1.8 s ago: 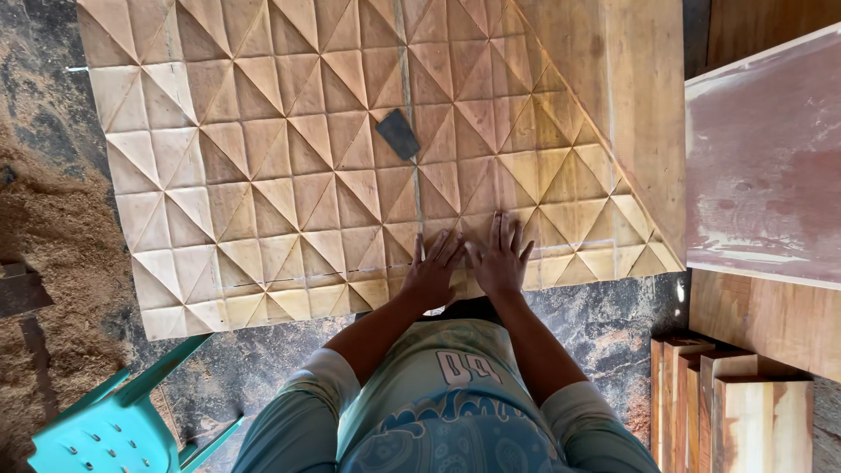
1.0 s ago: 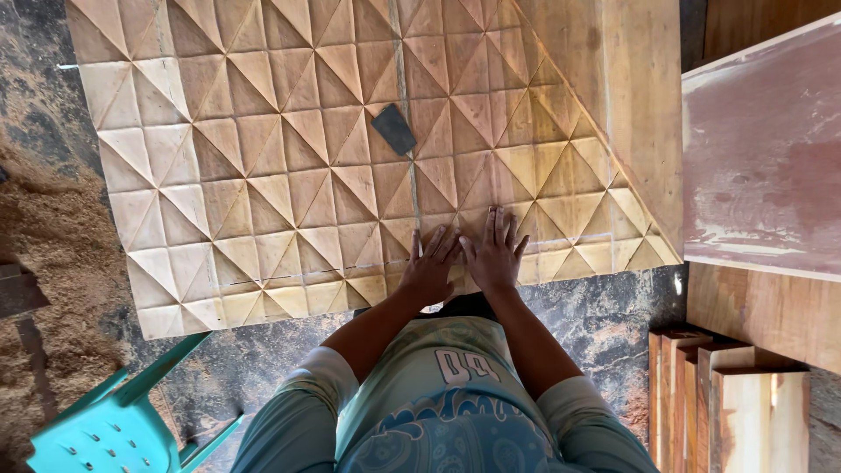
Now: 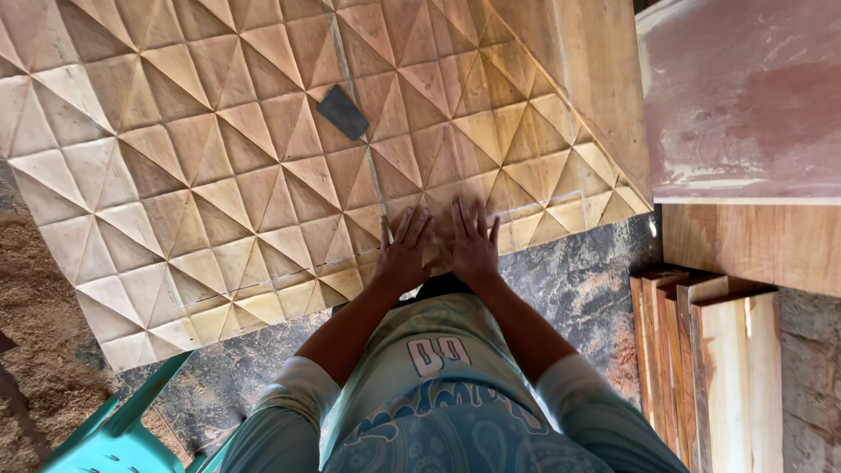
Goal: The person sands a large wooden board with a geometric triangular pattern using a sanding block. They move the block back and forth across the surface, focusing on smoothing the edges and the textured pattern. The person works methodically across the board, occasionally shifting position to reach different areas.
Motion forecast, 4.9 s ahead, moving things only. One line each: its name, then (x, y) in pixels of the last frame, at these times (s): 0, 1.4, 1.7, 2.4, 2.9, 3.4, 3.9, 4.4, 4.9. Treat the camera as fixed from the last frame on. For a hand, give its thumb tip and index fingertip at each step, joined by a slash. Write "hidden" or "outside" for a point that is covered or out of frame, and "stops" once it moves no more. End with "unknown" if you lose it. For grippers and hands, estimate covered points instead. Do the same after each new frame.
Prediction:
small reddish-brown sanding block: (459, 208) (469, 201) (505, 192) (473, 189) (462, 169) (465, 154) (479, 153) (468, 155) (488, 123)
left hand: (429, 269)/(430, 219) (428, 266)/(429, 222) (416, 242)/(413, 216) (473, 267)/(453, 227) (477, 231)/(450, 198) (487, 228)/(452, 192) (501, 215)/(478, 182) (501, 214)/(470, 185) (504, 195)/(482, 164)
right hand: (433, 238)/(455, 197) (466, 197)/(479, 203) (504, 192)/(502, 197) (473, 183)/(472, 181) (460, 173)/(455, 148) (461, 171)/(437, 113) (474, 178)/(443, 124) (475, 156)/(438, 106) (486, 147)/(463, 87)

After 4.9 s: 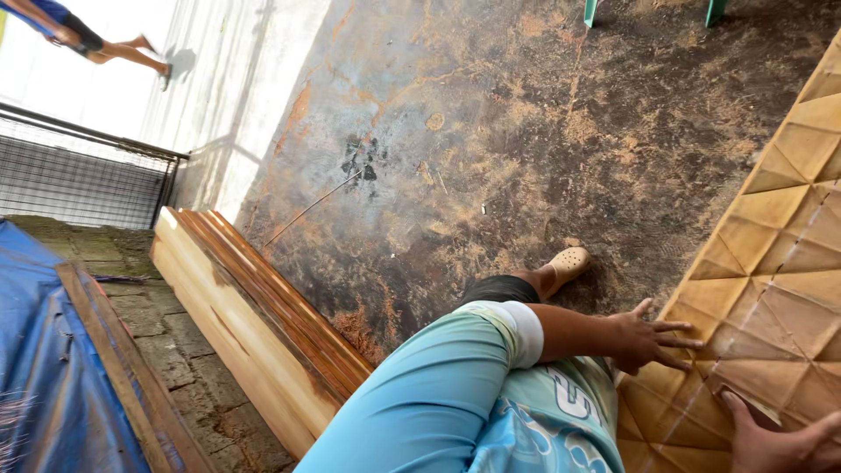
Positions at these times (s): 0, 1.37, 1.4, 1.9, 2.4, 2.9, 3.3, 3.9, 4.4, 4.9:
small reddish-brown sanding block: (749, 409) (749, 367) (745, 363) (788, 391) (756, 362) (790, 378) (753, 358) (776, 376) (775, 375) (758, 371)
left hand: (634, 371)/(691, 371) (650, 354)/(710, 346) (650, 354)/(711, 347) (653, 357)/(712, 347) (655, 353)/(714, 346) (651, 350)/(714, 346) (655, 346)/(716, 346) stops
right hand: (718, 390)/(820, 409) (736, 362)/outside (735, 361)/outside (748, 361)/outside (741, 356)/outside (755, 357)/outside (748, 353)/outside (743, 353)/outside (751, 360)/outside (738, 362)/outside

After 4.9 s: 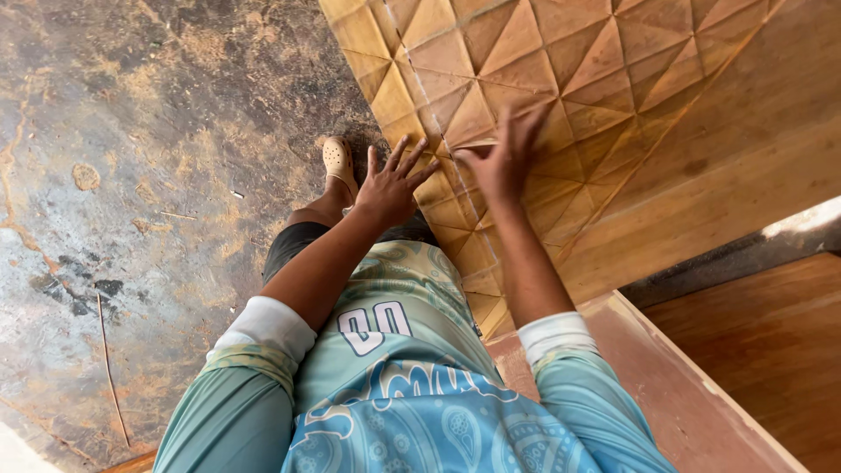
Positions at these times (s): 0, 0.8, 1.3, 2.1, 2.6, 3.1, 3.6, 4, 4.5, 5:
small reddish-brown sanding block: (476, 150) (490, 150) (467, 155) (488, 151) (518, 173) (458, 209) (443, 181) (422, 177) (421, 165) (419, 155)
left hand: (409, 198)/(439, 161) (412, 203)/(437, 162) (411, 201)/(439, 167) (413, 207)/(433, 171) (395, 209)/(415, 180) (390, 191)/(414, 162) (395, 162)/(416, 148) (399, 141)/(429, 139) (386, 121)/(428, 122) (384, 118)/(424, 118)
right hand: (465, 155)/(515, 103) (464, 153)/(515, 91) (465, 156)/(518, 96) (467, 157)/(527, 98) (521, 170)/(526, 181) (456, 218)/(463, 219) (430, 185)/(446, 182) (398, 173)/(435, 171) (400, 156)/(427, 159) (406, 148)/(431, 149)

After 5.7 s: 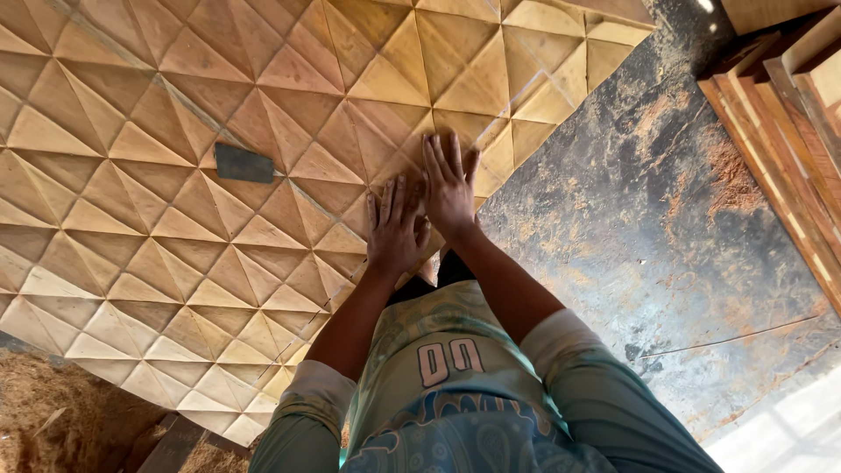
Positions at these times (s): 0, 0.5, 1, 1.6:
small reddish-brown sanding block: (431, 142) (430, 115) (433, 140) (437, 134)
left hand: (427, 220)/(417, 182) (428, 221)/(415, 183) (427, 222)/(416, 183) (418, 209)/(397, 169)

